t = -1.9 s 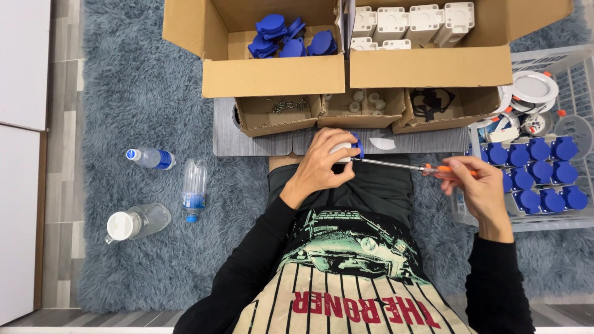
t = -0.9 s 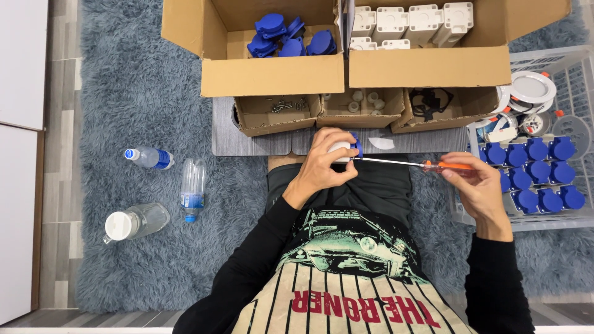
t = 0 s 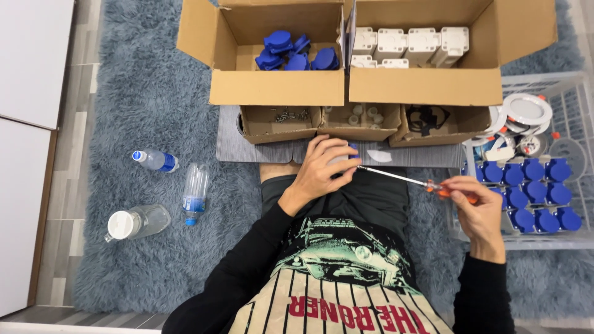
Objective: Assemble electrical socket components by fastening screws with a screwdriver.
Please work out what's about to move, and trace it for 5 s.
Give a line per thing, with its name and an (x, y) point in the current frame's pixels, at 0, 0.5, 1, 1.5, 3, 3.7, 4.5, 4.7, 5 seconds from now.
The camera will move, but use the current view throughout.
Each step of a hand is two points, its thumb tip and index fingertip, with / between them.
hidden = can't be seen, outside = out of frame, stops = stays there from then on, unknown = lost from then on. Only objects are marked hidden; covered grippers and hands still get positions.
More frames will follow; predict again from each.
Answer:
orange-handled screwdriver: (420, 184) (388, 203) (376, 217) (376, 223) (367, 220) (371, 218) stops
white socket housing: (338, 160) (346, 164) (346, 164) (346, 164) (352, 172) (355, 166) (349, 165) stops
blue flip-lid socket with black back: (354, 152) (363, 165) (363, 165) (363, 165) (369, 171) stops
small metal screw: (358, 166) (334, 147) (305, 126) hidden hidden hidden hidden hidden hidden
left hand: (356, 166)/(359, 161) (338, 152)/(340, 150) (302, 126)/(302, 128) (340, 167)/(335, 165) (365, 186)/(362, 164) (366, 182)/(362, 160) (360, 182)/(359, 159) stops
right hand: (451, 194)/(451, 188) (416, 200)/(411, 196) (395, 228)/(392, 214) (393, 232)/(389, 220) (383, 231)/(380, 219) (383, 227)/(383, 216) (361, 185)/(362, 159) (360, 182)/(360, 159) (365, 180)/(373, 161)

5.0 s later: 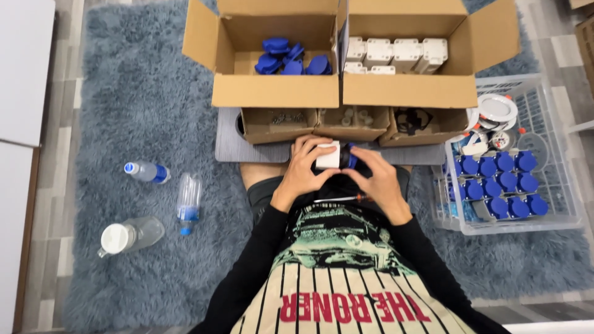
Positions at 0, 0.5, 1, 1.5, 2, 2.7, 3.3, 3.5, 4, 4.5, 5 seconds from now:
orange-handled screwdriver: (347, 199) (347, 199) (347, 199) (347, 199) (347, 199) (347, 199) (368, 191) (359, 193) (375, 193) (395, 188) (383, 191)
blue flip-lid socket with black back: (349, 156) (359, 157) (361, 179) (363, 180) (366, 184) (308, 166) (313, 169) (313, 171) (313, 165) (319, 174) (317, 180)
black rubber gasket: hidden hidden hidden hidden (368, 182) (431, 114) hidden hidden hidden hidden hidden
left hand: (338, 171)/(337, 148) (336, 169)/(332, 150) (343, 177)/(357, 156) (345, 183)/(356, 155) (350, 189)/(359, 170) (292, 176)/(295, 142) (308, 193)/(291, 163) (313, 190)/(292, 165) (303, 184)/(311, 146) (343, 196)/(323, 149) (341, 177)/(322, 164)
right hand: (345, 169)/(351, 150) (356, 173)/(372, 150) (356, 198)/(375, 161) (355, 194)/(365, 164) (375, 179)/(370, 178) (455, 117)/(454, 113) (367, 192)/(364, 185) (343, 199)/(341, 193) (362, 197)/(351, 189) (384, 189)/(373, 177) (377, 192)/(362, 187)

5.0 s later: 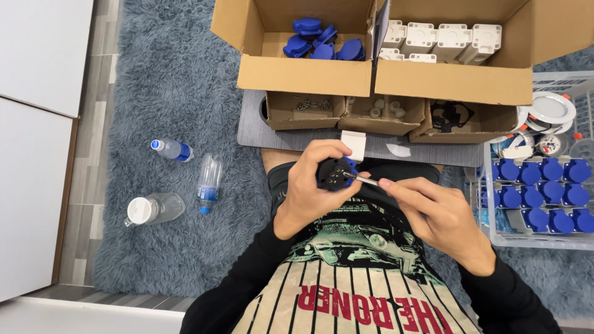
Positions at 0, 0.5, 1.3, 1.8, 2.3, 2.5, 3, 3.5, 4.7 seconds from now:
orange-handled screwdriver: (408, 192) (420, 188) (421, 182) (418, 190) (418, 182) (420, 181) (420, 178) (423, 182) (412, 184)
blue flip-lid socket with black back: (336, 173) (341, 175) (343, 167) (344, 166) (340, 165) (344, 165) (345, 165) (341, 159) (347, 162)
left hand: (362, 172)/(343, 157) (366, 175)/(351, 155) (361, 172)/(361, 154) (361, 170)/(361, 167) (358, 162)/(354, 155) (361, 164)/(358, 157) (361, 164)/(359, 155) (361, 155)/(353, 146) (364, 161)/(360, 151)
right hand: (400, 191)/(384, 184) (411, 183)/(387, 179) (403, 174)/(389, 168) (391, 182)/(377, 176) (394, 178)/(385, 170) (394, 176)/(385, 169) (391, 175)/(383, 169) (392, 176)/(388, 171) (385, 175)/(384, 174)

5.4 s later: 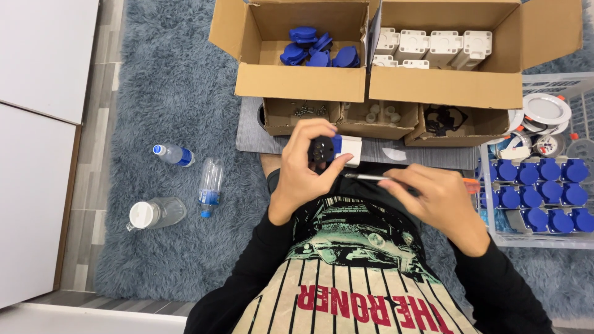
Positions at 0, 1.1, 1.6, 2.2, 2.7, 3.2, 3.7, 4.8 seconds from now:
orange-handled screwdriver: (411, 182) (352, 190) (361, 185) stops
blue flip-lid socket with black back: (325, 149) (329, 153) (356, 169) (366, 175) (373, 175) (365, 176) (365, 165) (365, 166)
left hand: (350, 152)/(334, 134) (311, 134)/(348, 135) (338, 147)/(372, 151) (345, 151)/(374, 154) (359, 162)/(389, 174) (348, 155)/(377, 160) (369, 182)/(371, 141) (364, 184)/(362, 148)
right hand: (382, 182)/(384, 177) (353, 188)/(349, 182) (346, 181)/(362, 149) (354, 196)/(372, 153) (417, 156)/(396, 157) (357, 203)/(375, 153) (360, 193)/(378, 142) (383, 178)/(385, 154)

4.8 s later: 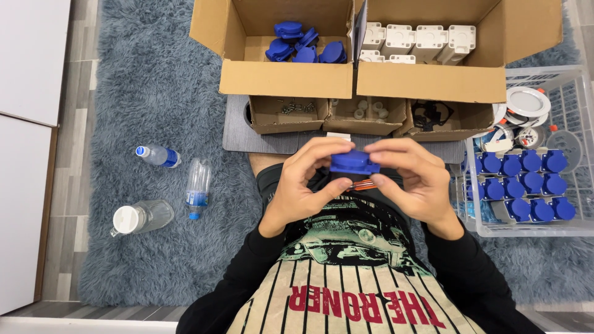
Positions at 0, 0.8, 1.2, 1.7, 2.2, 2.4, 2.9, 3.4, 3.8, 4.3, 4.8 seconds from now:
blue flip-lid socket with black back: (354, 164) (352, 160) (356, 163) (356, 162) (358, 163) (357, 161) (351, 160) (304, 78) (268, 32) (282, 48) (282, 48)
left hand: (353, 183)/(349, 146) (339, 172)/(338, 134) (350, 183)/(342, 144) (352, 181)/(341, 134) (352, 181)/(348, 143) (354, 183)/(346, 148) (357, 182)/(347, 137) (317, 95)/(298, 63) (286, 34)/(264, 6) (336, 171)/(356, 144) (337, 166)/(347, 143)
right hand: (371, 176)/(373, 152) (368, 174)/(373, 161) (378, 173)/(379, 142) (375, 171)/(379, 149) (372, 172)/(378, 176) (371, 180)/(384, 149) (369, 169)/(374, 143) (369, 158)/(366, 140) (371, 159)/(366, 146) (373, 164)/(368, 151) (368, 158)/(366, 146)

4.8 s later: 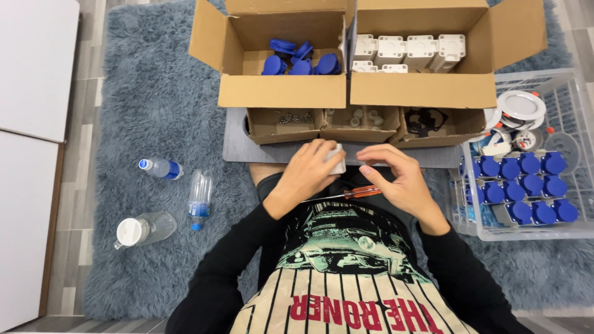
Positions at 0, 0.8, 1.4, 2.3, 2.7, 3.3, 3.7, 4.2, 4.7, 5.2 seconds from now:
white socket housing: (335, 160) (353, 174) (335, 170) (335, 177) (335, 180) (336, 182) (335, 183) (334, 181) (338, 181) (339, 182)
left hand: (334, 176)/(343, 154) (359, 196)/(338, 160) (352, 187)/(337, 150) (352, 190)/(334, 158) (353, 192)/(340, 158) (354, 198)/(341, 160) stops
right hand: (362, 169)/(360, 157) (361, 175)/(359, 142) (371, 170)/(374, 156) (367, 182)/(362, 175) (366, 183)/(352, 179) (362, 186)/(349, 186) stops

